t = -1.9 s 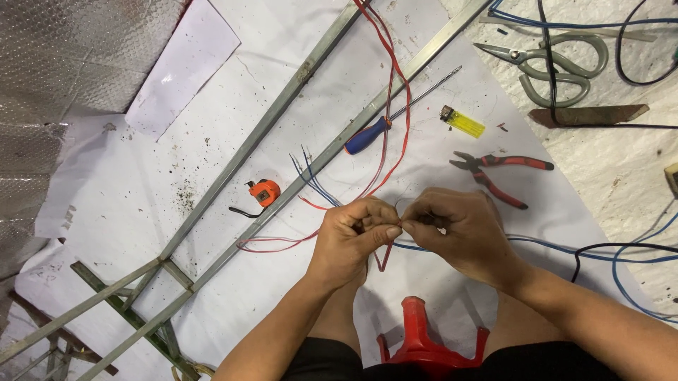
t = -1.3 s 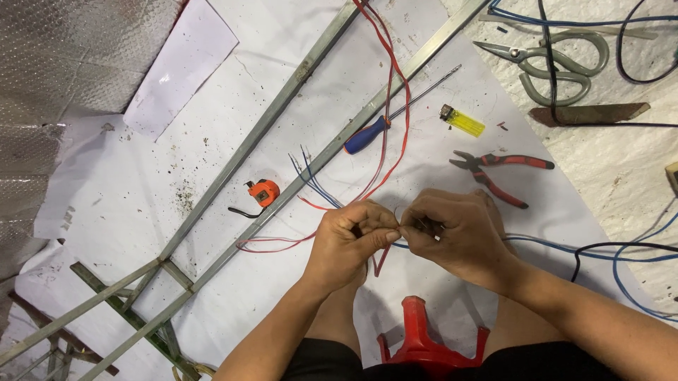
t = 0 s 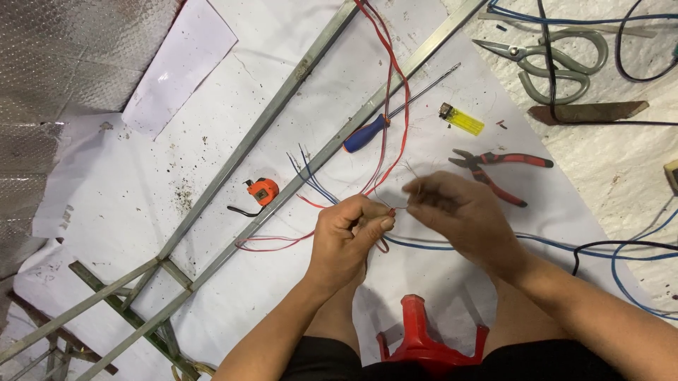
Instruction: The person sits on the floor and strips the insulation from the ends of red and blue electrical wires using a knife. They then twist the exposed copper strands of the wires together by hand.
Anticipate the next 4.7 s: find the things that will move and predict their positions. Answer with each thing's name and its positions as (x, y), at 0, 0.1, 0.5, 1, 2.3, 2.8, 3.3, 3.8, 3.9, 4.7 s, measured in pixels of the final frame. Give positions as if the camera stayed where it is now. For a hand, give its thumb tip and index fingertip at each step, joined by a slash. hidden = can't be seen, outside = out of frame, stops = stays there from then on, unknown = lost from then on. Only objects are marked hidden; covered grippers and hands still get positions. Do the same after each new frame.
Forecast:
left hand: (396, 222)/(393, 217) (398, 220)/(394, 217) (398, 221)/(396, 220) (393, 217)/(396, 219) (402, 222)/(400, 225) (405, 220)/(403, 227) (403, 217)/(402, 225) (404, 213)/(406, 217) (405, 213)/(407, 214) (406, 208)/(410, 213)
right hand: (411, 206)/(410, 185) (404, 211)/(399, 203) (407, 210)/(401, 207) (409, 207)/(404, 211) (411, 212)/(407, 217) (407, 208)/(405, 213) (404, 212)/(403, 216) (406, 204)/(404, 207) (406, 204)/(404, 207) (409, 199)/(409, 204)

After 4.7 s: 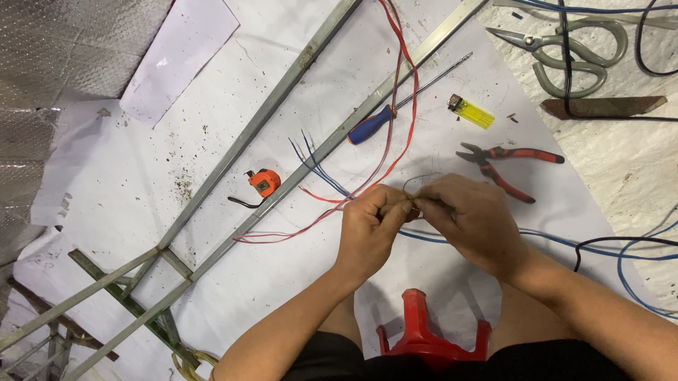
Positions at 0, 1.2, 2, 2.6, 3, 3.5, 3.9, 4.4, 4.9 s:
left hand: (413, 204)/(417, 209) (407, 209)/(412, 213) (415, 209)/(416, 213) (411, 212)/(413, 216) (411, 213)/(412, 216) (417, 357)/(413, 301) unknown
right hand: (417, 195)/(416, 200) (419, 203)/(420, 199) (424, 206)/(418, 201) (420, 212)/(415, 207) (416, 210)/(411, 209) (425, 203)/(424, 212) (423, 199)/(426, 211) (431, 182)/(425, 186) (473, 186)/(485, 182)

